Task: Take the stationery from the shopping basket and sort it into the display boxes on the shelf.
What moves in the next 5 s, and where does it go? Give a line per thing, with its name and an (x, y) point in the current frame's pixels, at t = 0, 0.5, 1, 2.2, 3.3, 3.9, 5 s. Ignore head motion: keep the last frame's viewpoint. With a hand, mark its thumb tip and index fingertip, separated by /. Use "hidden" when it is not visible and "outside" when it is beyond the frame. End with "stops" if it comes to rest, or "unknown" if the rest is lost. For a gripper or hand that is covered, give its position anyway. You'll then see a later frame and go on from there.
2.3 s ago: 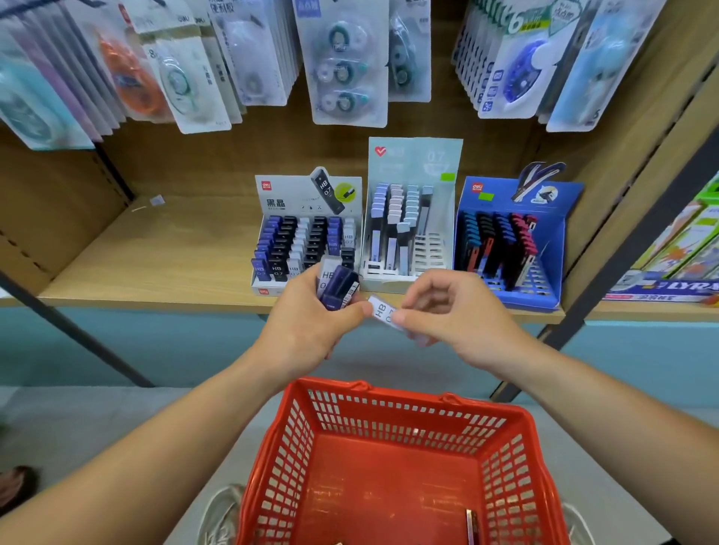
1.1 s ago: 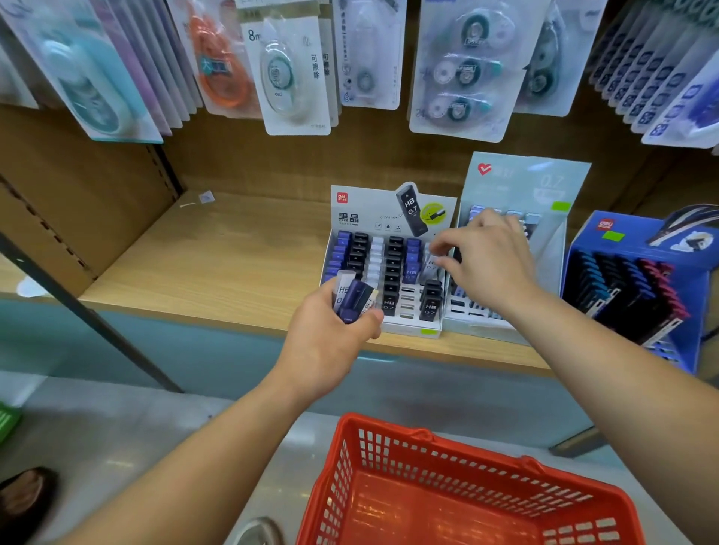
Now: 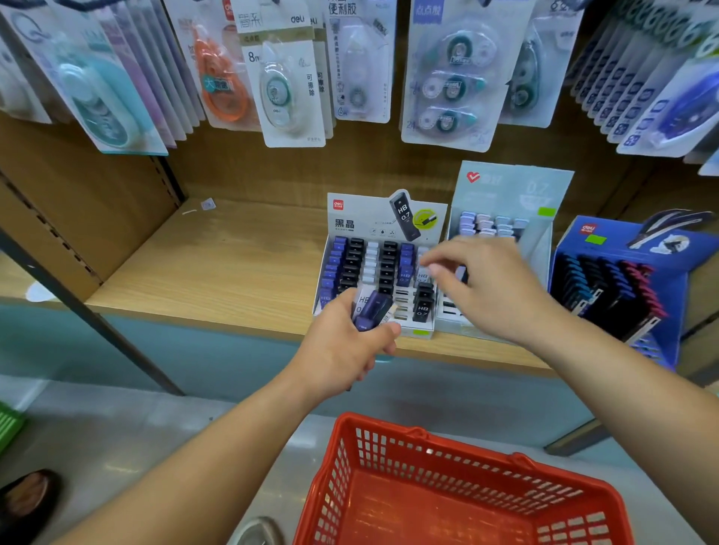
white HB lead case: (363, 301) (419, 320) (415, 299) (532, 334) (520, 335) (509, 333) (478, 321)
purple HB lead case: (373, 310) (424, 334) (415, 315) (525, 354) (517, 349) (507, 347) (516, 344)
long black lead case with teal cap: hidden (435, 351) (475, 341) (621, 388) (600, 322) (587, 319) hidden
left hand: (395, 321)/(383, 311) (455, 349)/(450, 337) (444, 327)/(424, 328) (558, 371)/(552, 373) (540, 361)/(522, 362) (530, 359)/(513, 359) (497, 331)/(493, 340)
right hand: (431, 262)/(419, 262) (458, 333)/(462, 340) (490, 346)/(486, 337) (602, 365)/(607, 350) (604, 317)/(611, 306) (594, 305)/(586, 295) (532, 338)/(527, 336)

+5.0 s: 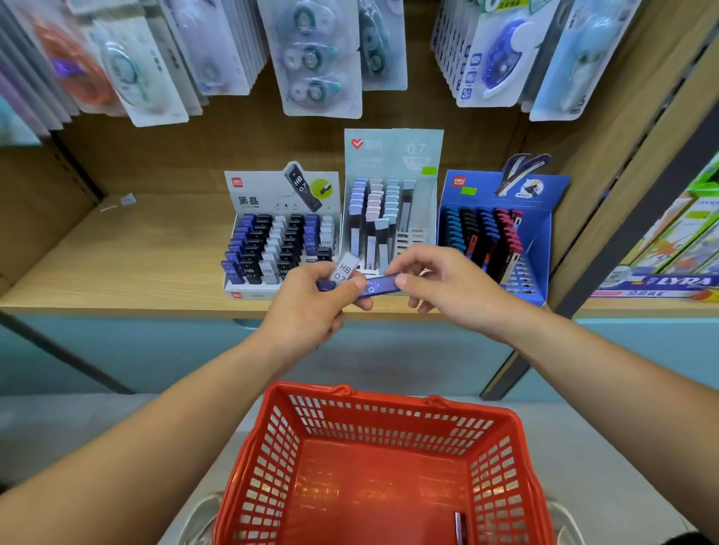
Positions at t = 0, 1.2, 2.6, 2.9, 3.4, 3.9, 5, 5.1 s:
white HB lead case: (344, 269) (236, 244) (229, 258) (231, 259) (308, 211) (326, 243) (317, 246) hidden
purple HB lead case: (379, 285) (262, 274) (302, 244) (294, 246) stops
purple HB lead case: (326, 284) (214, 263) (201, 272) (200, 270) (225, 269) (233, 267) stops
left hand: (360, 276)/(360, 285) (247, 247)/(247, 248) (230, 263)/(223, 262) (234, 263)/(226, 261) (265, 271)/(254, 262) (249, 264)/(257, 250) (252, 273)/(257, 276) (258, 274)/(264, 283)
right hand: (394, 279)/(388, 277) (264, 276)/(253, 250) (308, 237)/(304, 235) (296, 235)/(294, 225) (324, 206)/(325, 192) (331, 238)/(327, 232) (313, 241)/(314, 242) (301, 236)/(298, 233)

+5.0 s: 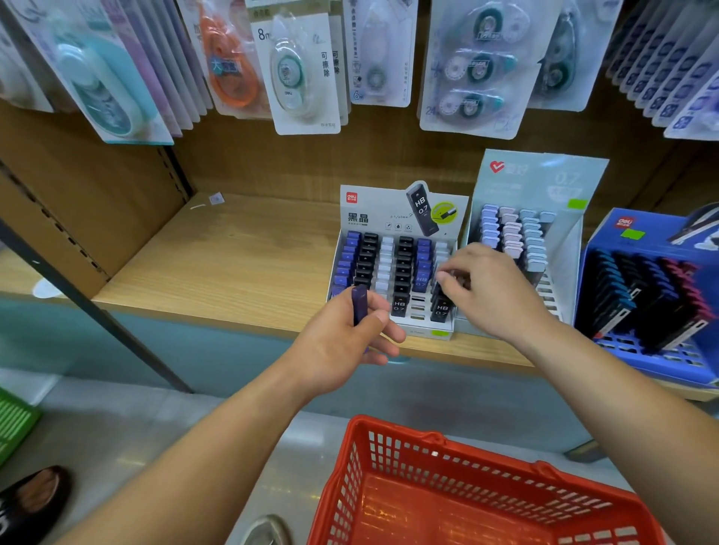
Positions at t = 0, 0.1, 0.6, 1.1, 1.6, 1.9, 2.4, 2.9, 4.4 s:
purple HB lead case: (359, 305) (364, 304) (403, 306) (419, 316) (434, 279) (425, 288) stops
left hand: (382, 309)/(387, 313) (390, 311)/(395, 321) (414, 315)/(412, 310) (424, 321)/(421, 317) (403, 319)/(398, 274) (399, 321)/(399, 279) (399, 323)/(397, 273) (426, 467)/(415, 417) outside
right hand: (439, 273)/(435, 273) (436, 270)/(427, 264) (434, 306)/(427, 292) (441, 294)/(429, 279) (444, 270)/(443, 266) (431, 282)/(427, 278) (420, 280)/(419, 266) (506, 456)/(518, 412) outside

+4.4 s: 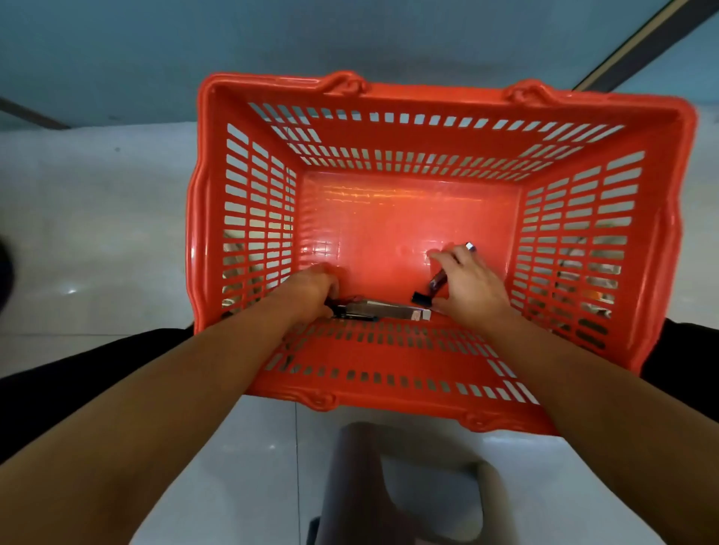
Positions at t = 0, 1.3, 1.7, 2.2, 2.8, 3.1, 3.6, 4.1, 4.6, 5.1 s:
bunch of long lead cases: (348, 309) (355, 305) (344, 283) (346, 250) (358, 253) (349, 214) hidden hidden hidden hidden
long dark lead case with red cap: (461, 256) (413, 306) (393, 290) (397, 252) (401, 250) (400, 217) (492, 204) hidden hidden hidden
long black lead case with teal cap: (433, 287) (403, 305) (388, 293) (392, 254) (395, 250) (396, 219) (505, 261) hidden hidden hidden
long grey lead case with pale cap: hidden hidden (375, 277) (375, 277) (366, 282) (354, 254) (355, 317) hidden hidden hidden
left hand: (328, 312)/(333, 295) (349, 319)/(360, 292) (340, 296)/(346, 275) (360, 263)/(347, 260) (378, 269)/(371, 271) (368, 220)/(372, 234) (417, 124)/(397, 163) unknown
right hand: (431, 301)/(434, 251) (411, 325)/(414, 311) (384, 300)/(394, 286) (387, 267)/(392, 258) (382, 266)/(385, 260) (386, 220)/(385, 230) (409, 161)/(391, 193) unknown

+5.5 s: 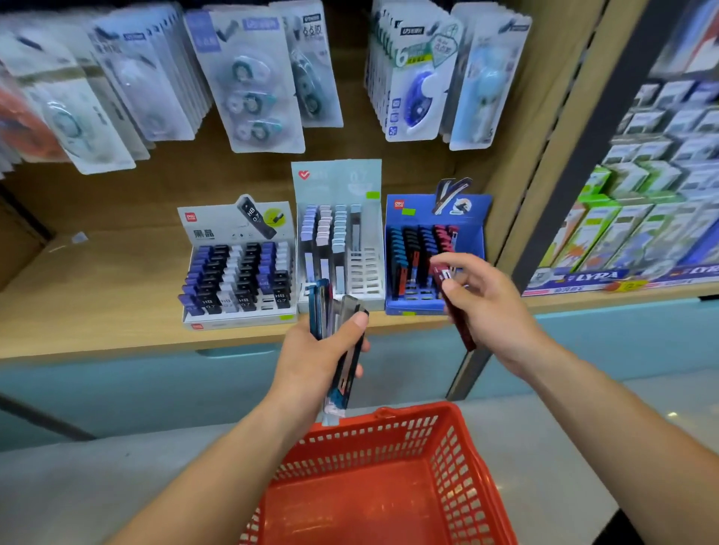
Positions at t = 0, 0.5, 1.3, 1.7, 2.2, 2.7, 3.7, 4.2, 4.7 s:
bunch of long lead cases: (330, 328) (384, 247) (389, 244) (386, 244) (387, 244) (387, 244) (384, 252) stops
long dark lead case with red cap: (455, 308) (491, 273) (466, 253) (466, 252) (461, 241) (458, 235) (478, 256) (472, 264) (465, 248)
long black lead case with teal cap: (349, 360) (391, 276) (389, 272) (386, 272) (387, 273) (387, 271) (384, 280) stops
left hand: (360, 314)/(360, 325) (407, 249)/(398, 244) (413, 246)/(404, 234) (412, 246)/(400, 233) (412, 246)/(401, 233) (411, 247)/(399, 235) (407, 256)/(399, 240) stops
right hand: (444, 279)/(430, 258) (497, 256)/(501, 245) (474, 253)/(469, 250) (481, 251)/(474, 246) (468, 241)/(461, 235) (465, 231)/(454, 228) (495, 257)/(491, 251) (487, 264)/(481, 260) (471, 243)/(462, 239)

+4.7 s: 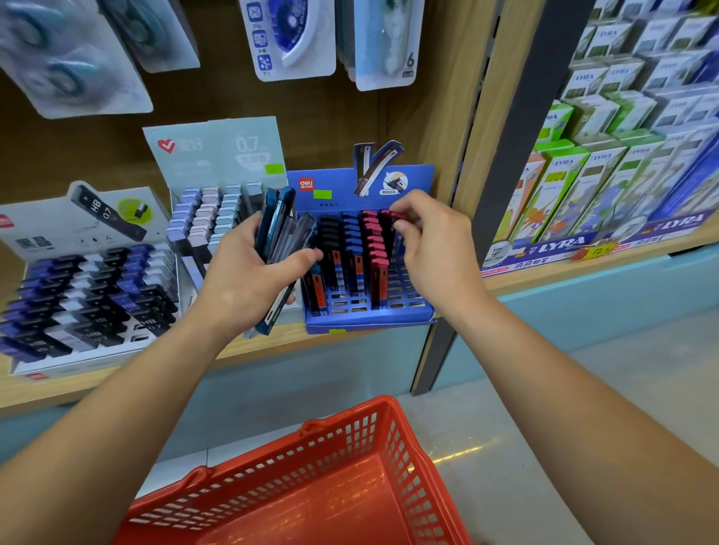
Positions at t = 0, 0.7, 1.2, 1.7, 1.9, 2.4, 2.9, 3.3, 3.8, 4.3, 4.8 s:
bunch of long lead cases: (281, 247) (282, 246) (284, 247) (263, 260) (233, 310) (137, 399) (130, 344) (216, 341) (276, 224) (283, 232) (282, 230)
long black lead case with teal cap: (284, 287) (287, 286) (290, 285) (277, 299) (256, 365) (285, 362) (260, 396) (359, 384) (433, 274) (419, 243) (417, 246)
left hand: (317, 249)/(303, 224) (318, 250)/(302, 225) (318, 248)/(301, 224) (304, 255)/(289, 234) (283, 308)/(278, 292) (194, 372)/(192, 363) (196, 354)/(154, 347) (269, 348)/(235, 340) (308, 235)/(285, 216) (312, 244)/(295, 221) (310, 244)/(294, 219)
right hand: (404, 220)/(393, 216) (399, 221)/(384, 211) (374, 241)/(372, 218) (347, 258)/(356, 202) (291, 260)/(274, 268) (325, 280)/(310, 281) (283, 389)/(270, 391) (348, 385)/(334, 356) (442, 243)/(451, 233) (432, 239)/(436, 233) (436, 240)/(427, 238)

